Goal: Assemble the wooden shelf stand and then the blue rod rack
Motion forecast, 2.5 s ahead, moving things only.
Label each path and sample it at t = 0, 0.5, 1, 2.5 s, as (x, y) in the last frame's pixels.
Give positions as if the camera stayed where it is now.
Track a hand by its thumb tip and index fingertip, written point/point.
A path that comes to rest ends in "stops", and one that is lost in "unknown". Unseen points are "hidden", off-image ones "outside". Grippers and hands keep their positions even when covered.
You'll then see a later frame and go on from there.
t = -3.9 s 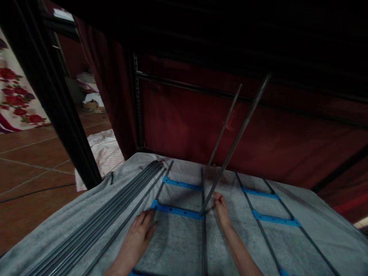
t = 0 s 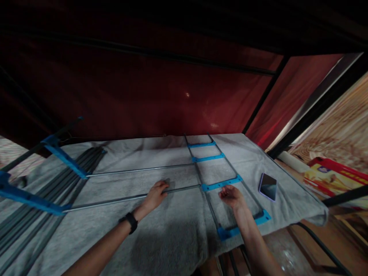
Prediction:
ladder-like rack side frame with blue brackets: (217, 175) (224, 174) hidden (226, 201)
right hand: (226, 189)/(230, 188) (227, 178)/(230, 182) unknown

